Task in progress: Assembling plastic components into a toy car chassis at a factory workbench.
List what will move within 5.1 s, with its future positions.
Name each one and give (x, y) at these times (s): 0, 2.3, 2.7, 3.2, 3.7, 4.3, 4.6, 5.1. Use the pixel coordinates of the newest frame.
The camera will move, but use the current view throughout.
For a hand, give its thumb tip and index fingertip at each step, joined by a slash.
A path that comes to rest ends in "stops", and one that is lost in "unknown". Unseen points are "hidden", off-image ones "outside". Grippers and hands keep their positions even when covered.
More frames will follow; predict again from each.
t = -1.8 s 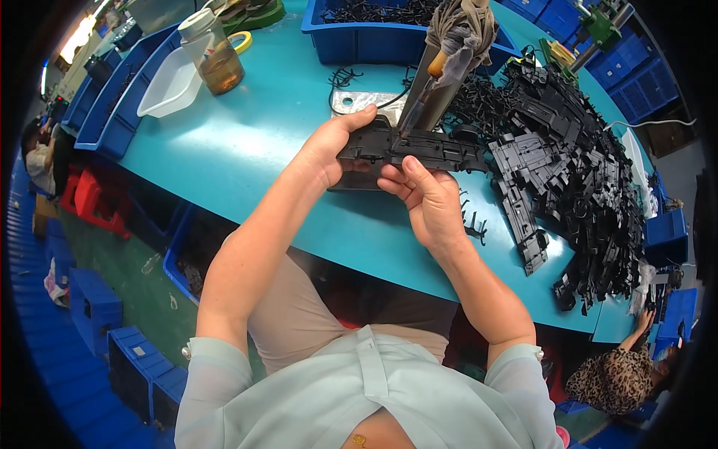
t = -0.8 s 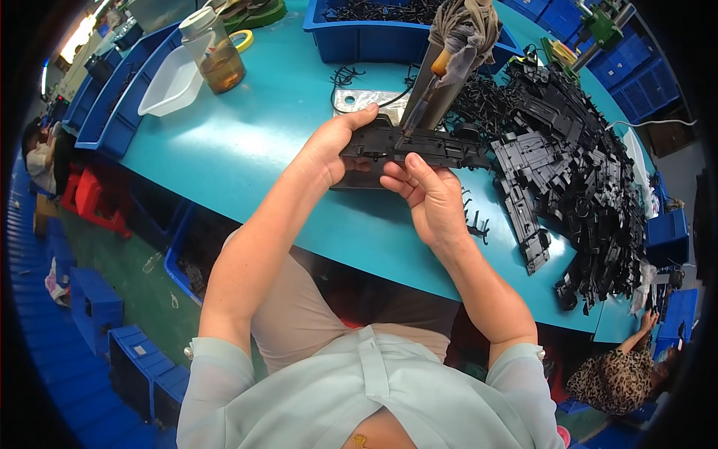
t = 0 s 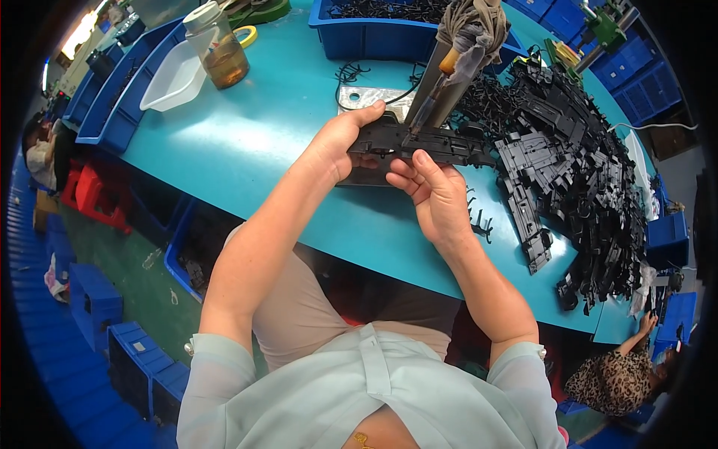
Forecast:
black plastic toy car chassis: (422, 144) (368, 337) (367, 334) (367, 335) (370, 328) (354, 315) (357, 315) (375, 272)
left hand: (381, 102)/(388, 120) (349, 302)/(352, 302) (348, 301)/(348, 301) (357, 302)/(356, 302) (360, 291)/(366, 290) (345, 267)/(351, 267) (350, 266)/(356, 264) (353, 234)/(352, 205)
right hand: (422, 152)/(411, 147) (385, 304)/(391, 307) (381, 304)/(388, 307) (384, 303)/(391, 303) (388, 295)/(395, 295) (367, 285)/(371, 275) (351, 304)/(355, 274) (394, 227)/(378, 220)

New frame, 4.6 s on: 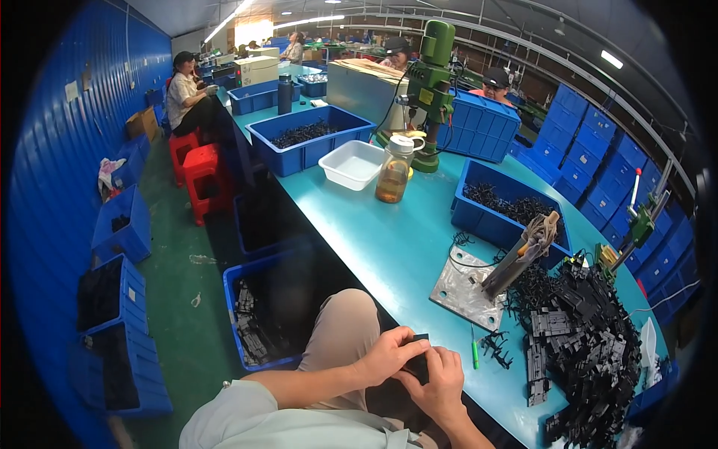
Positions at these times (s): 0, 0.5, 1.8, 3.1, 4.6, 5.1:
black plastic toy car chassis: (406, 379) (432, 357) (451, 329) stops
left hand: (423, 343)/(424, 346) (432, 327)/(438, 312) (469, 285)/(471, 293) (474, 282)/(472, 291) (458, 280)/(459, 291) (460, 279)/(457, 290)
right hand: (406, 371)/(425, 349) (459, 331)/(450, 326) (491, 312)/(487, 309) (495, 311)/(489, 308) (488, 303)/(477, 303) (489, 304)/(478, 303)

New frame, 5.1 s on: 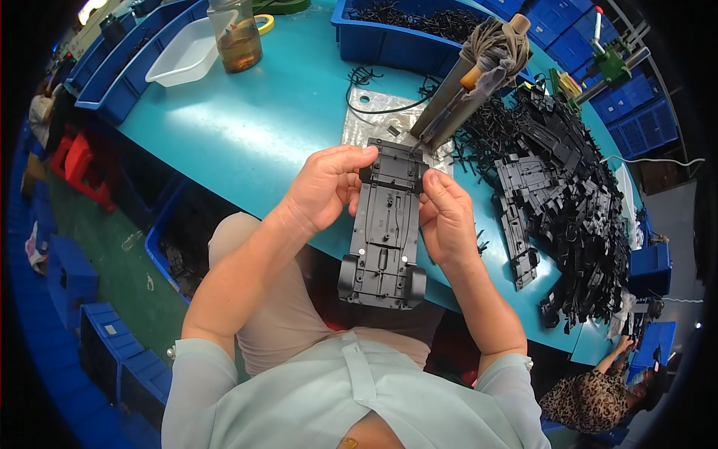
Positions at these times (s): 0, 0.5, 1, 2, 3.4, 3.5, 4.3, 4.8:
black plastic toy car chassis: (387, 222) (388, 221) (393, 219) (395, 219) (313, 253) (302, 235) (254, 123) (254, 123)
black plastic toy car chassis: (517, 241) (517, 241) (517, 241) (517, 241) (517, 241) (517, 241) (525, 249) (449, 249)
left hand: (369, 146)/(371, 162) (365, 143)/(374, 155) (370, 139)/(373, 158) (369, 141)/(379, 153) (310, 184)/(309, 197) (297, 165)/(301, 175) (225, 91)/(208, 85) (398, 292)/(407, 277)
right hand: (430, 172)/(413, 170) (429, 169)/(413, 169) (433, 169)/(413, 170) (433, 167)/(414, 171) (374, 226)/(370, 218) (394, 230)/(394, 215) (555, 260)/(548, 264) (502, 260)/(488, 263)

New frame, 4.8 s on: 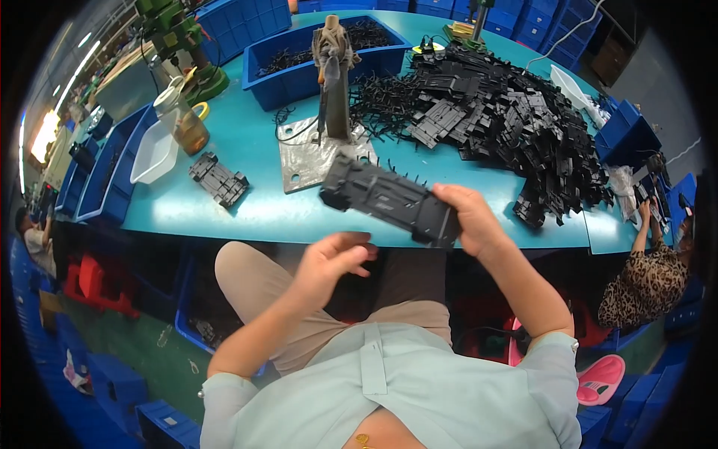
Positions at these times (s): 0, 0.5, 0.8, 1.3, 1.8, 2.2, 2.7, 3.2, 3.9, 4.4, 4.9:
black plastic toy car chassis: (389, 200) (315, 241) (312, 239) (310, 238) (312, 236) (309, 233) (308, 232) (303, 234) (289, 228) (294, 231) (298, 237)
small black pronged plastic part: (411, 185) (411, 185) (414, 181) (426, 205) (387, 229) (319, 261) (316, 264) (317, 272) (315, 272) (318, 277) (317, 282)
left hand: (358, 248)/(366, 237) (324, 266)/(332, 259) (315, 262)/(323, 253) (311, 259)/(316, 251) (309, 258)/(312, 256) (308, 259)/(312, 254) (310, 260)/(313, 256) (308, 261)/(310, 256) (292, 267)/(292, 261) (296, 272)/(295, 266) (298, 264)/(302, 255)
right hand: (436, 185)/(429, 195) (411, 208)/(416, 191) (424, 189)/(426, 188) (440, 201)/(448, 202) (399, 231)/(389, 223) (338, 257)/(323, 254) (338, 259)/(322, 257) (341, 266)/(319, 263) (328, 256)/(330, 257) (326, 258)/(331, 259) (326, 267)/(329, 260)

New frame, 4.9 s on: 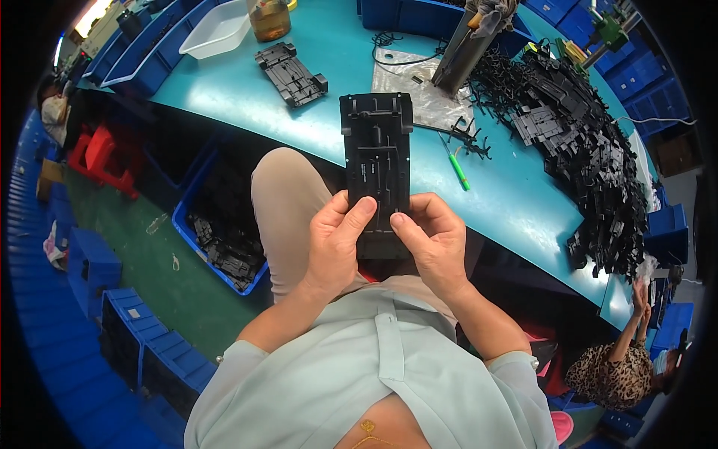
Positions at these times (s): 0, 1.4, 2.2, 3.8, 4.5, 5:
black plastic toy car chassis: (377, 172) (459, 192) (475, 153) (451, 107) stops
left hand: (367, 203)/(374, 194) (408, 211)/(416, 188) (429, 155)/(431, 153) (415, 76)/(420, 88) stops
right hand: (395, 217)/(398, 211) (410, 222)/(420, 200) (473, 169)/(457, 153) (451, 108)/(435, 105) (451, 102)/(438, 99) (452, 100)/(439, 96)

